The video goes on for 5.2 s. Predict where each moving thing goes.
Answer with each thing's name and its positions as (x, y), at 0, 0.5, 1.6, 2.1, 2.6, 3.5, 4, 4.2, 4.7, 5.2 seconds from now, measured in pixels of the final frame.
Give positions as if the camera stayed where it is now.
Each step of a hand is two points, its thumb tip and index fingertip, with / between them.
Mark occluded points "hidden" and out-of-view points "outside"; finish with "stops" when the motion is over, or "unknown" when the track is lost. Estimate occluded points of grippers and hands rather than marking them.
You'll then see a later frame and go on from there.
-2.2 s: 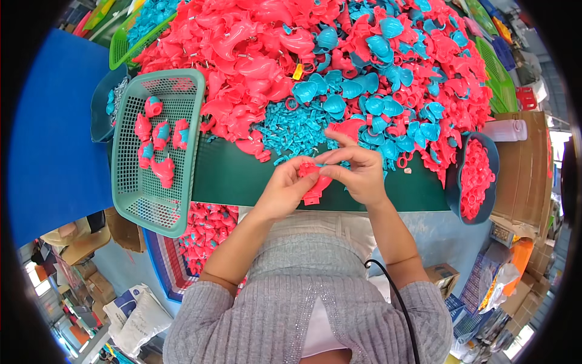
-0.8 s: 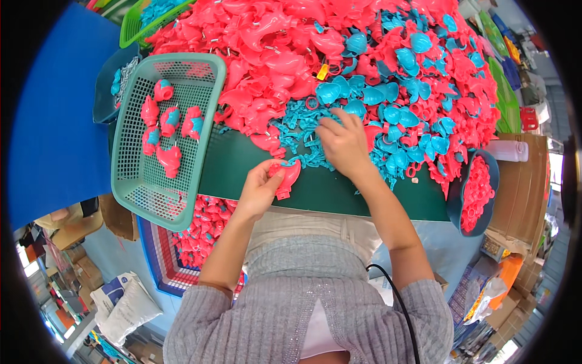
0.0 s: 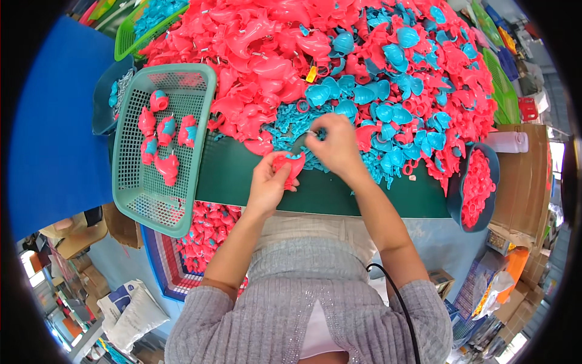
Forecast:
pink toy body shell: (290, 169) (330, 174) (326, 171) (329, 180) (312, 156) (330, 150) (332, 149) (332, 152) (320, 157) (315, 144)
blue ribbed belly piece: hidden hidden hidden (347, 108) (343, 107) (323, 157) (324, 157) (323, 161) (308, 159) (303, 146)
pink toy cover half: (366, 136) (366, 136) (366, 136) (366, 136) (366, 136) (366, 136) (366, 136) (366, 136) (366, 136) (355, 159)
left hand: (291, 163)/(291, 155) (330, 170)/(334, 162) (326, 169)/(328, 161) (327, 174)/(330, 165) (294, 138)/(312, 140) (306, 138)/(330, 135) (305, 138)/(333, 134) (306, 138)/(335, 135) (293, 140)/(323, 140) (287, 127)/(314, 128)
right hand: (310, 137)/(314, 133) (335, 159)/(333, 148) (334, 161)/(335, 152) (327, 155)/(326, 145) (346, 115)/(348, 110) (329, 167)/(329, 164) (330, 166)/(330, 164) (328, 174)/(331, 172) (353, 157)/(356, 146) (365, 167)/(357, 158)

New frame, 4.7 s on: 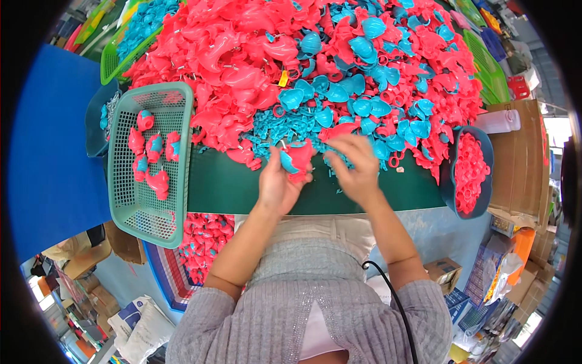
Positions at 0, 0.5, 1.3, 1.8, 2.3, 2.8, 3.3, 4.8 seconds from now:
pink toy body shell: (299, 159) (293, 148) (296, 158) (302, 161) (315, 165) (261, 149) (248, 135) (261, 135)
blue ribbed belly piece: (287, 163) (281, 151) (292, 161) (297, 164) hidden hidden hidden hidden
pink toy cover half: (338, 132) (322, 158) (304, 160) (305, 163) (315, 167) (262, 150) (246, 135) (260, 134)
small pink ring: (278, 111) (278, 111) (278, 111) (278, 111) (278, 111) (278, 111) hidden (278, 149)
left hand: (271, 145)/(301, 142) (263, 134)/(291, 132) (272, 140)/(303, 137) (274, 142)/(306, 136) (318, 171)/(313, 145) (249, 148)/(262, 141) (230, 137)/(243, 129) (239, 142)/(258, 129)
right hand: (331, 155)/(332, 144) (342, 164)/(333, 156) (306, 182)/(310, 148) (308, 185)/(313, 148) (334, 154)/(325, 132) (314, 126)/(315, 119) (287, 123)/(288, 120) (279, 161)/(281, 136)

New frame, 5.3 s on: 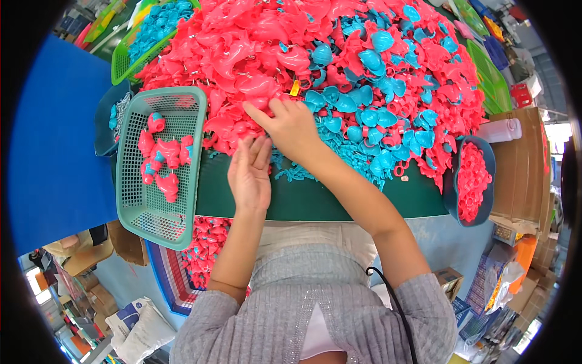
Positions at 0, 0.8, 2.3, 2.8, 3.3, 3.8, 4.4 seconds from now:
pink toy body shell: hidden (275, 151) (314, 184) (304, 164) (312, 155) (318, 153) (320, 154)
blue ribbed belly piece: hidden hidden (348, 103) (337, 108) (324, 133) (308, 162) (311, 162)
left hand: (233, 144)/(249, 136) (276, 146)/(273, 139) (314, 177)/(318, 168) (304, 156)/(306, 148) (315, 153)/(311, 144) (276, 144)/(313, 140) (287, 146)/(315, 139)
right hand: (268, 121)/(261, 104) (302, 156)/(301, 150) (322, 174)/(320, 167) (341, 128)/(339, 122) (324, 171)/(326, 166) (318, 173)/(316, 166) (320, 173)/(322, 169)

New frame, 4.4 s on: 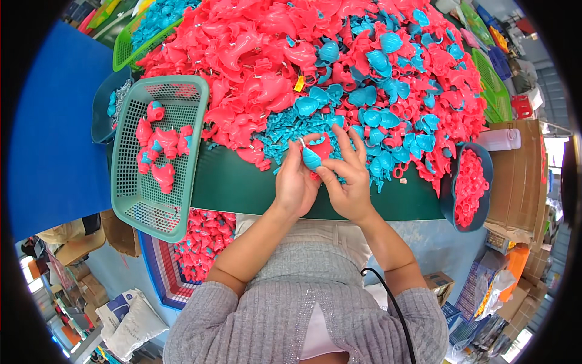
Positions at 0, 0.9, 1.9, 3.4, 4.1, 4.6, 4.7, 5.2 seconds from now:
pink toy body shell: (320, 151) (320, 148) (320, 150) (314, 154) (299, 153) (302, 145) (304, 143) (312, 149)
blue ribbed belly piece: (311, 159) (313, 157) (312, 161) (300, 157) (287, 157) (290, 150) (292, 147) (298, 154)
pink toy cover half: hidden hidden hidden hidden hidden (342, 90) (340, 135) (339, 138)
pink toy body shell: hidden hidden hidden (385, 106) (327, 112) stops
left hand: (287, 141)/(316, 136) (290, 142)/(319, 135) (294, 143)/(320, 136) (284, 141)/(312, 141) (272, 143)/(297, 135) (276, 136)/(299, 129) (275, 133)/(299, 125) (281, 137)/(311, 128)
right hand: (320, 170)/(321, 167) (322, 168)/(322, 164) (325, 169)/(325, 168) (403, 108)/(397, 98) (357, 119)/(358, 103) (364, 114)/(360, 104) (355, 136)/(347, 127) (333, 153)/(345, 126)

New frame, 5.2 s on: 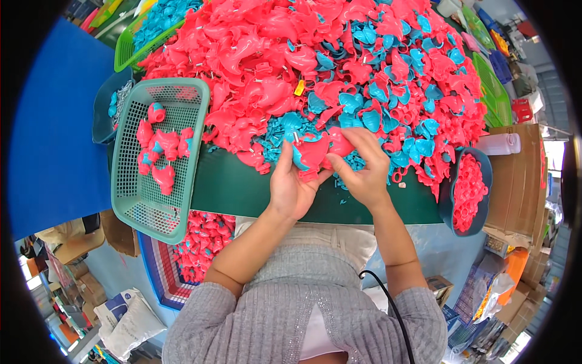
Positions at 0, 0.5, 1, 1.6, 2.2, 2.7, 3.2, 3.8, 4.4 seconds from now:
pink toy body shell: (312, 154) (311, 163) (322, 170) (267, 147) (270, 129) (301, 125) (304, 130) (226, 127) (142, 140)
pink toy cover half: (339, 143) (318, 162) (323, 171) (268, 147) (271, 129) (301, 125) (305, 130) (227, 127) hidden
pink toy body shell: (326, 116) (326, 116) (326, 116) (326, 116) (326, 116) (326, 116) (326, 116) (326, 116) (298, 144)
left hand: (281, 141)/(311, 132) (289, 152)/(310, 141) (325, 176)/(322, 149) (254, 147)/(262, 140) (255, 130)/(266, 124) (274, 126)/(297, 117) (275, 129)/(300, 121) (202, 135)/(215, 119) (269, 150)/(274, 145)
right hand: (333, 158)/(345, 131) (316, 185)/(320, 152) (340, 161)/(329, 145) (316, 125)/(316, 119) (318, 125)/(319, 120) (327, 149)/(335, 125) (317, 162)/(331, 139) (309, 153)/(318, 134) (315, 148)/(311, 141)

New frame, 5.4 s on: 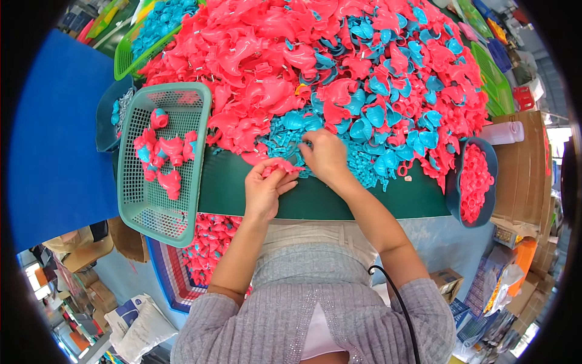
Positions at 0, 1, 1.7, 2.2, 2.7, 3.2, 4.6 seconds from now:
pink toy body shell: (281, 167) (305, 169) (297, 184) (296, 179) (321, 181) (323, 186) (319, 149)
blue ribbed belly piece: hidden hidden hidden hidden (314, 125) (314, 125) (312, 158)
left hand: (282, 165)/(283, 159) (311, 167)/(313, 163) (302, 185)/(302, 177) (299, 176)/(299, 170) (321, 180)/(324, 174) (323, 185)/(326, 179) (289, 142)/(316, 133)
right hand: (302, 149)/(308, 144) (316, 161)/(318, 153) (310, 158)/(307, 153) (313, 142)/(312, 139) (325, 165)/(326, 161) (315, 168)/(323, 167) (321, 168)/(320, 166)

